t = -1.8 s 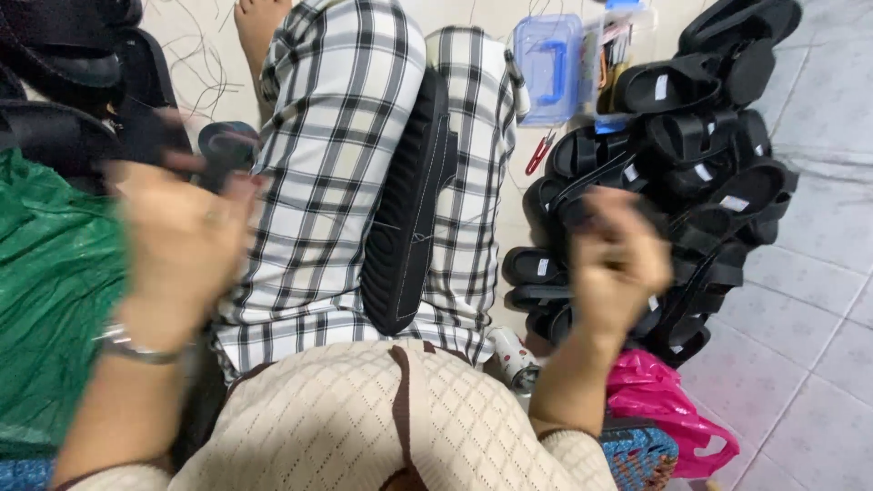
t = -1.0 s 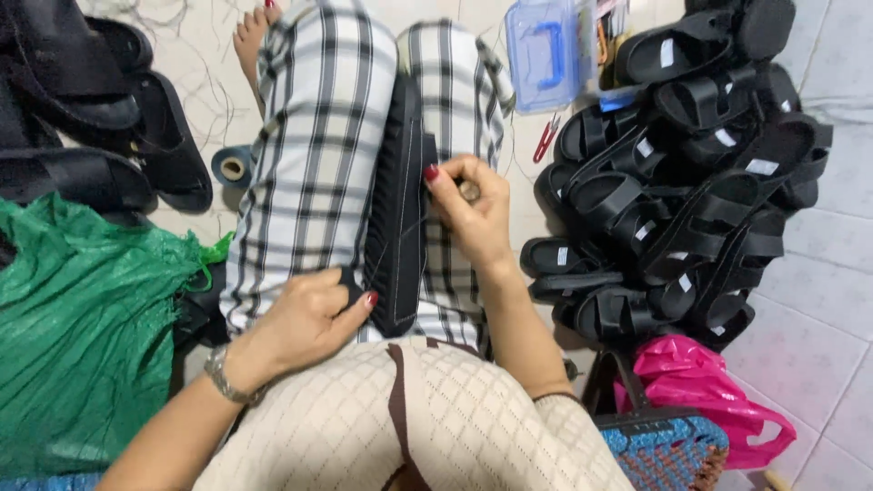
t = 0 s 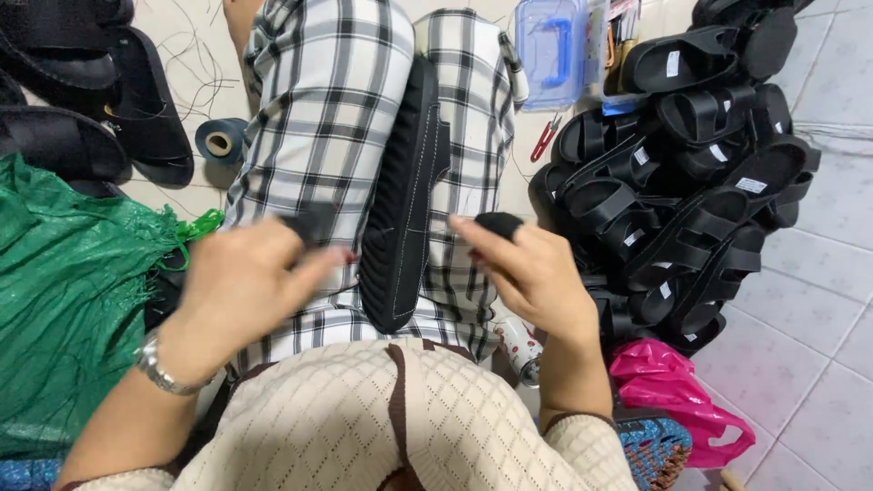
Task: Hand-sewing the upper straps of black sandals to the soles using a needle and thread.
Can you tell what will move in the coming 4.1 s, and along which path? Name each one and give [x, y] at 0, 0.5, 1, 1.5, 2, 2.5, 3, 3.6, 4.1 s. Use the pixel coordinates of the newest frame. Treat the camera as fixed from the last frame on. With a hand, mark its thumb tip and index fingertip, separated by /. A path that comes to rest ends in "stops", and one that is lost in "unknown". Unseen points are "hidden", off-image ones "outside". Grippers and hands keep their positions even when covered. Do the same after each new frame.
black sandal with white stitching: [406, 198] [407, 201] [406, 207] [404, 205] [402, 216] [404, 218] [404, 209] [396, 209] [396, 209]
wooden-handled sewing awl: [480, 256] [452, 232] [437, 237] [423, 234] [428, 238] [503, 292] [504, 261] [725, 217] [536, 254]
thin sewing thread: [396, 232] [388, 227] [381, 226] [375, 224] [384, 221] [381, 242] [410, 243] [421, 243] [429, 254]
left hand: [339, 250]/[296, 264] [379, 275]/[385, 137] [384, 273]/[407, 161] [387, 273]/[405, 148] [365, 239]/[362, 219] [409, 279]/[375, 216] [403, 287]/[385, 207] [179, 202]/[150, 152] [370, 302]/[390, 263]
right hand: [483, 263]/[456, 222] [461, 249]/[426, 217] [457, 264]/[419, 219] [420, 237]/[412, 221] [431, 238]/[424, 229] [512, 297]/[489, 267] [475, 284]/[469, 255] [710, 211]/[768, 175] [503, 274]/[495, 283]

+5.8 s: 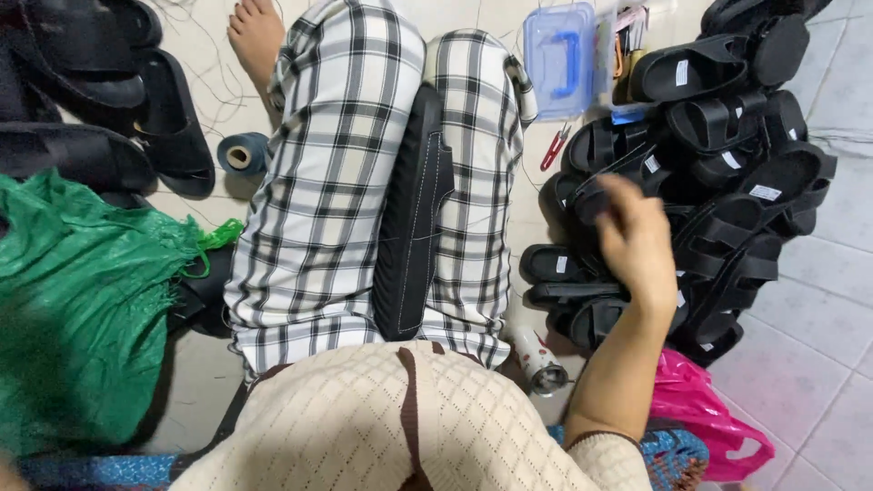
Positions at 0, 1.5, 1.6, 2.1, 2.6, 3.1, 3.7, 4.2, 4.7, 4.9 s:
wooden-handled sewing awl: hidden [441, 238] [486, 242] [455, 252] [452, 255] [449, 249] [485, 267] [492, 281] [571, 254] [502, 276]
thin sewing thread: [406, 239] hidden hidden [405, 252] [410, 259] [404, 244] [418, 241] [443, 249] [445, 246] [449, 252]
left hand: [171, 198]/[93, 174] [411, 283]/[415, 167] [407, 275]/[403, 201] [374, 273]/[386, 252] [422, 278]/[403, 257] [418, 279]/[400, 255] [420, 296]/[395, 216] [425, 279]/[413, 225] [315, 238]/[281, 253] [383, 303]/[387, 274]
right hand: [595, 224]/[595, 185] [431, 265]/[418, 229] [462, 297]/[458, 258] [447, 267]/[437, 240] [464, 257]/[441, 235] [460, 249]/[434, 234] [454, 266]/[458, 241] [495, 272]/[483, 258] [563, 254]/[568, 205] [478, 270]/[477, 260]

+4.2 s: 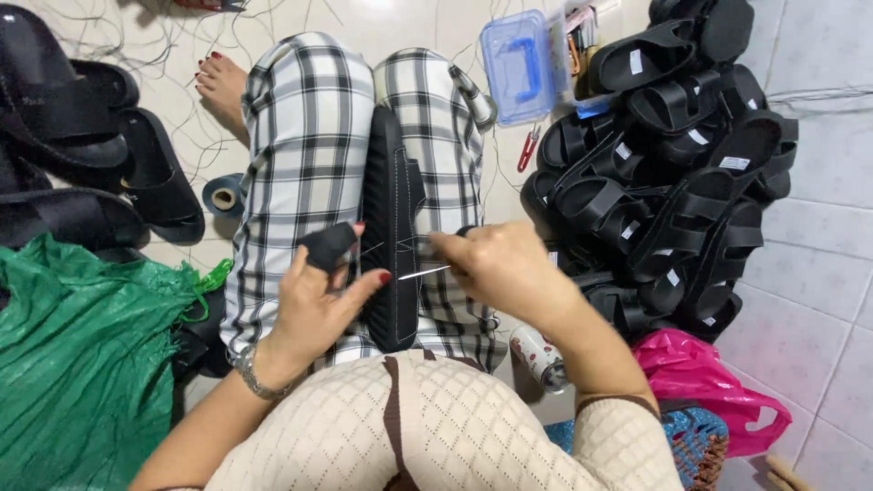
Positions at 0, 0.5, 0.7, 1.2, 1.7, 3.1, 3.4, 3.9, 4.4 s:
wooden-handled sewing awl: [453, 267] [518, 226] [457, 260] [464, 192] [442, 244] [405, 221] [403, 221] [477, 260] [437, 256]
thin sewing thread: [398, 244] [397, 241] [402, 246] [410, 232] [392, 233] [362, 228] [373, 229] [356, 235] [369, 232]
left hand: [387, 277]/[363, 226] [272, 255]/[241, 276] [346, 307]/[348, 278] [355, 288]/[322, 313] [180, 222]/[141, 197] [330, 270]/[338, 253] [382, 258]/[366, 233] [362, 268]/[318, 200] [361, 265]/[344, 215]
right hand: [454, 258]/[439, 247] [513, 228]/[501, 178] [432, 259]/[429, 249] [424, 183]/[423, 197] [457, 237]/[423, 208] [411, 226]/[404, 213] [408, 223]/[401, 215] [436, 275]/[439, 224] [437, 251]/[424, 242]

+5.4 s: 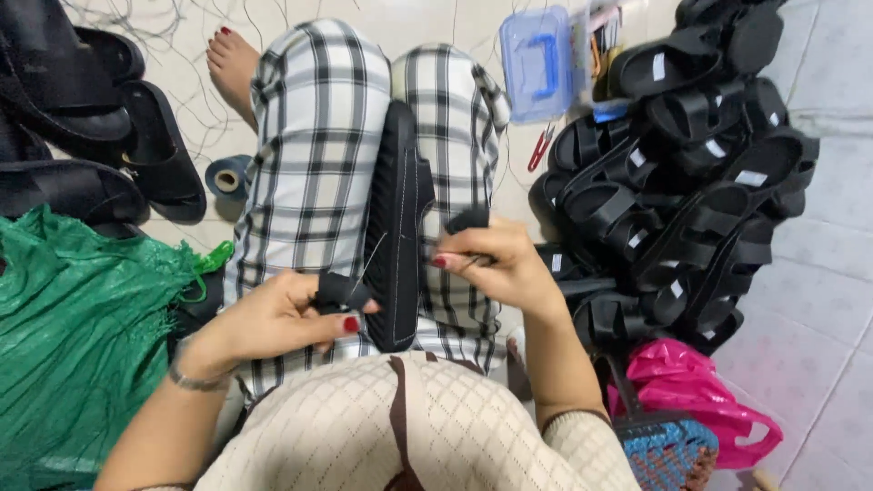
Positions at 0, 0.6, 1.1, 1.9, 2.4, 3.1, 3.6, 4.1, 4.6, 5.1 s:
black sandal with white stitching: [397, 228] [397, 228] [397, 228] [397, 228] [397, 228] [391, 230] [386, 232] [379, 232] [379, 232] [396, 226]
wooden-handled sewing awl: [473, 261] [476, 198] [439, 235] [437, 253] [464, 251] [437, 223] [415, 229] [431, 230] [431, 230] [418, 251]
thin sewing thread: [389, 237] [422, 232] [385, 236] [377, 237] [393, 237] [372, 234] [369, 231] [365, 228] [369, 229] [386, 238]
left hand: [351, 318]/[353, 314] [387, 281]/[347, 316] [242, 193]/[200, 119] [296, 277]/[304, 252] [168, 204]/[123, 203] [378, 276]/[381, 145] [382, 277]/[388, 166] [380, 268]/[368, 181] [352, 249]/[356, 224] [408, 273]/[375, 228]
right hand: [442, 261]/[443, 260] [440, 171]/[439, 182] [452, 250]/[418, 217] [430, 256]/[430, 205] [477, 254]/[447, 214] [453, 242]/[409, 215] [446, 258]/[405, 222] [425, 259]/[400, 238] [537, 230]/[517, 216] [451, 251]/[420, 230]

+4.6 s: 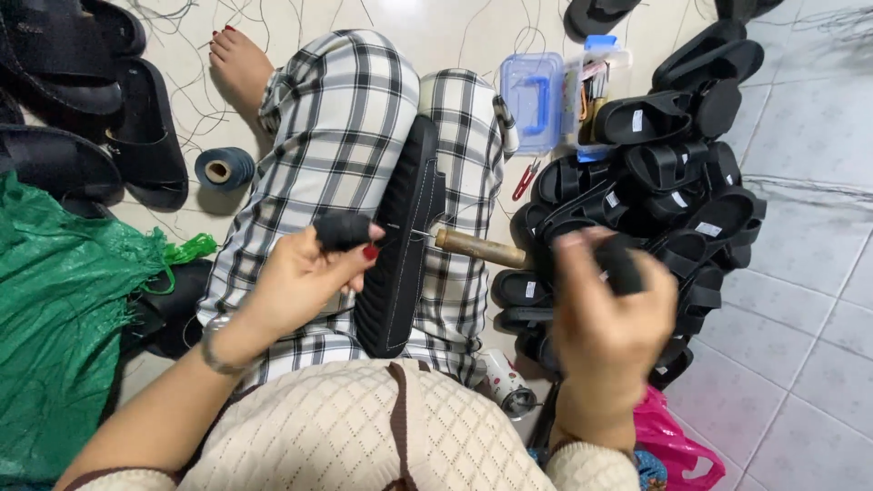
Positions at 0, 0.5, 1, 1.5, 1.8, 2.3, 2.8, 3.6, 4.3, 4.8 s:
wooden-handled sewing awl: [472, 247] [444, 262] [491, 293] [496, 246] [453, 262] [491, 256] [534, 229] [457, 188] [459, 234] [464, 229]
thin sewing thread: [386, 235] [402, 246] [387, 241] [430, 233] [413, 233] [429, 231] [434, 236] [412, 236] [392, 236] [382, 241]
left hand: [367, 253]/[373, 229] [416, 282]/[388, 234] [387, 277]/[357, 215] [426, 265]/[395, 178] [385, 248]/[373, 193] [381, 246]/[332, 255] [394, 271]/[349, 282] [412, 340]/[364, 314] [378, 276]/[385, 151] [387, 280]/[406, 158]
right hand: [556, 254]/[544, 239] [469, 265]/[439, 241] [495, 306]/[482, 262] [476, 240]/[475, 232] [457, 240]/[445, 229] [465, 258]/[476, 215] [502, 219]/[494, 229] [417, 177]/[445, 120] [461, 251]/[432, 219] [473, 249]/[429, 218]

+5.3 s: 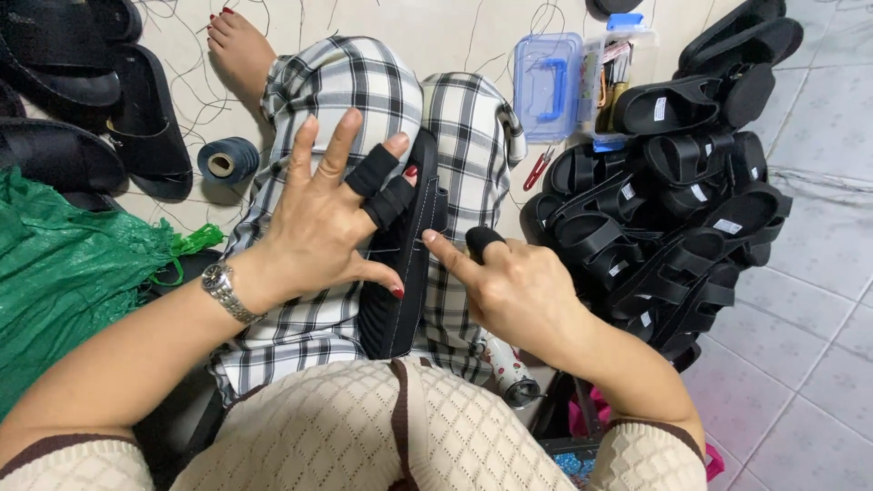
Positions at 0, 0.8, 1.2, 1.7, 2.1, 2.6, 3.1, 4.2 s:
wooden-handled sewing awl: [453, 252] [446, 237] [447, 246] [511, 283] [511, 296] [687, 248] [550, 254] [467, 247]
thin sewing thread: [387, 250] [399, 239] [404, 243] [408, 245] [442, 253] [430, 241] [445, 249] [402, 242]
left hand: [399, 289]/[420, 172] [364, 280]/[370, 270] [409, 278]/[394, 255] [388, 286]/[363, 200] [411, 280]/[403, 210] [191, 190]/[174, 160] [406, 299]/[421, 247] [393, 285]/[414, 160]
right hand: [473, 275]/[433, 232] [460, 248]/[445, 225] [456, 247]/[435, 234] [466, 294]/[481, 256] [498, 304]/[484, 296] [667, 228]/[670, 206] [521, 267]/[510, 277] [475, 258]/[445, 226]

